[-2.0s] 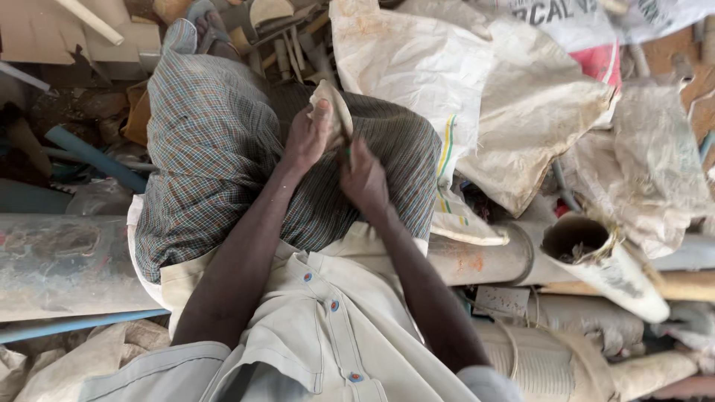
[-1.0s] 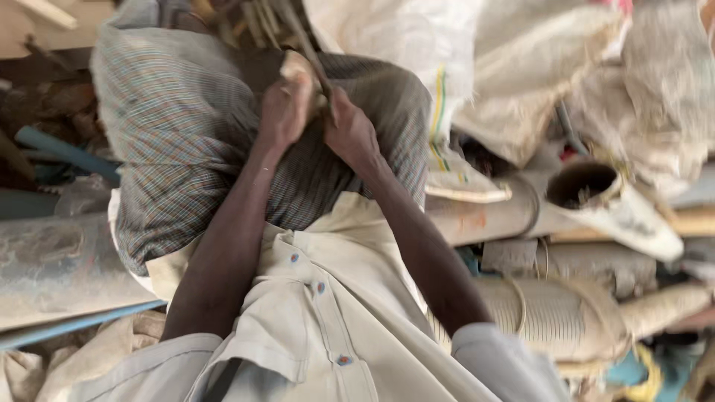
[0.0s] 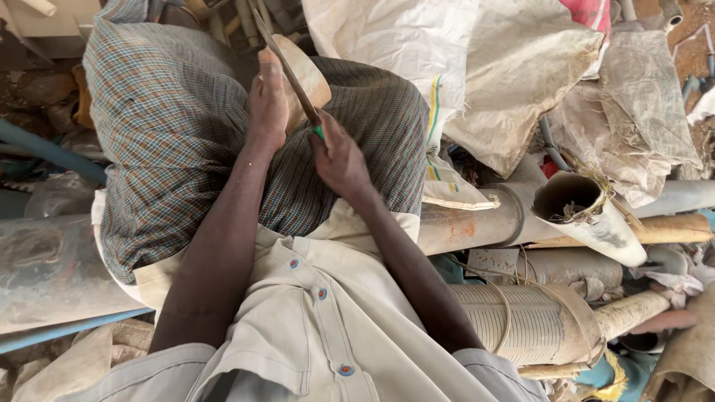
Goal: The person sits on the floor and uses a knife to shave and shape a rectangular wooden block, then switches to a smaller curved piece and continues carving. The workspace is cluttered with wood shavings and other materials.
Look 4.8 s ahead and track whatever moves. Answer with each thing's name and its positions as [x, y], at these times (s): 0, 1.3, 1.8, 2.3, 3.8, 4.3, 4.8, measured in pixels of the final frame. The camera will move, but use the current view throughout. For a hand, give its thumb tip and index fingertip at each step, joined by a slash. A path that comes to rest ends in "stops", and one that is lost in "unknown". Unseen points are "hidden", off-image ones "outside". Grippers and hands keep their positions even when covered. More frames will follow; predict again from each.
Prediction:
curved beige pipe fragment: [302, 80] [276, 71] [276, 82] [286, 70] [294, 67] [293, 69] [273, 83]
green-handled knife: [295, 85] [294, 88] [286, 99] [314, 80] [314, 68] [301, 86] [283, 86]
left hand: [270, 62]/[288, 72] [256, 55]/[277, 61] [265, 58]/[283, 62] [264, 56]/[285, 82] [270, 52]/[285, 80] [266, 54]/[280, 78] [266, 54]/[284, 66]
right hand: [320, 125]/[326, 103] [323, 136]/[326, 110] [317, 131]/[315, 101] [321, 135]/[325, 110] [315, 120]/[320, 108] [317, 117]/[319, 103] [310, 106]/[317, 89]

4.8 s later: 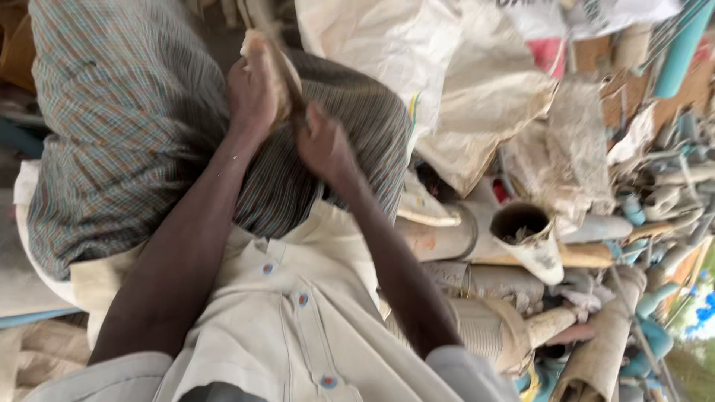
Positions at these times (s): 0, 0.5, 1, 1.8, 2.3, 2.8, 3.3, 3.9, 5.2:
curved beige pipe fragment: [274, 74] [281, 74] [293, 64] [278, 58] [308, 52] [289, 59] [312, 59] [283, 57] [280, 58]
green-handled knife: [287, 78] [302, 68] [304, 75] [298, 67] [322, 77] [306, 72] [325, 83] [313, 73] [298, 79]
left hand: [273, 42]/[285, 57] [260, 44]/[272, 59] [278, 45]/[289, 70] [286, 41]/[294, 61] [293, 48]/[297, 69] [305, 66]/[299, 79] [307, 75]/[301, 71] [271, 51]/[263, 47] [244, 29]/[260, 54]
right hand: [314, 103]/[322, 86] [312, 110]/[324, 116] [314, 103]/[317, 101] [312, 109]/[318, 107] [318, 113]/[325, 107] [318, 117]/[328, 96] [319, 113]/[333, 100] [321, 106]/[328, 93] [310, 110]/[316, 96]

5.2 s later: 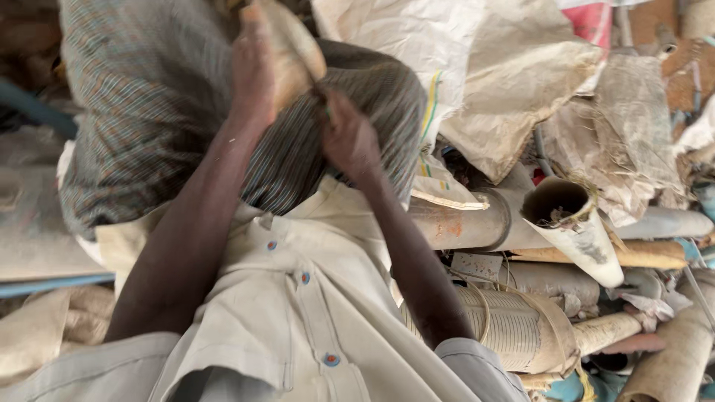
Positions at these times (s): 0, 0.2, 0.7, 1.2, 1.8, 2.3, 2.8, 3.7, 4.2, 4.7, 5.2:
curved beige pipe fragment: [290, 54] [287, 59] [300, 52] [297, 51] [273, 59] [308, 73] [326, 84] [337, 65] [317, 67] [323, 65] [326, 55]
green-handled knife: [307, 74] [305, 86] [324, 51] [332, 61] [350, 58] [352, 81] [344, 88] [360, 68] [325, 83] [344, 66] [349, 74]
left hand: [254, 25]/[272, 51] [253, 34]/[275, 36] [268, 34]/[281, 60] [266, 36]/[273, 65] [246, 29]/[273, 38] [262, 41]/[280, 72] [323, 73]/[322, 86] [330, 85]/[325, 97] [338, 89]/[333, 93] [331, 89]/[331, 90] [327, 86]/[322, 91]
right hand: [319, 104]/[326, 90] [321, 105]/[324, 88] [317, 98]/[320, 86] [333, 98]/[340, 91] [330, 107]/[338, 101] [352, 127]/[355, 107] [353, 132]/[360, 107] [351, 107]/[361, 84] [343, 106]/[348, 86] [345, 103]/[353, 83] [334, 115]/[340, 88]

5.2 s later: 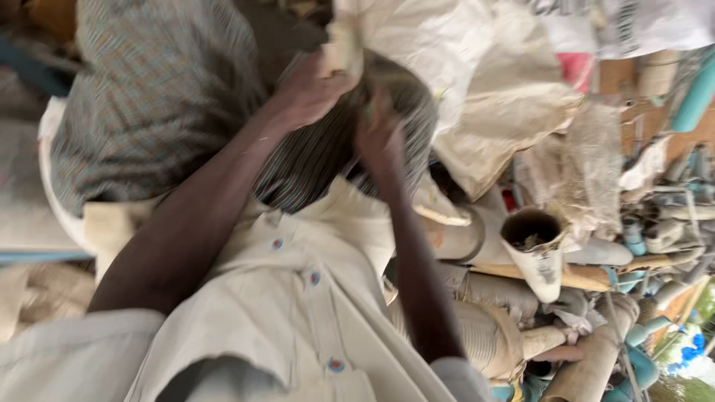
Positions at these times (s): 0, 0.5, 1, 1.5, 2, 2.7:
curved beige pipe fragment: [343, 50] [327, 46] [330, 53] [348, 64] [329, 35] [321, 30]
green-handled knife: [364, 73] [366, 67] [345, 75] [356, 99] [354, 63] [347, 74]
left hand: [340, 82]/[334, 86] [331, 67]/[323, 79] [338, 77]/[333, 89] [346, 81]/[335, 69] [334, 58]/[332, 70] [314, 49]/[319, 56]
right hand: [344, 112]/[354, 85] [361, 113]/[375, 84] [353, 98]/[364, 70] [356, 107]/[364, 75] [348, 94]/[352, 73] [323, 126]/[334, 102]

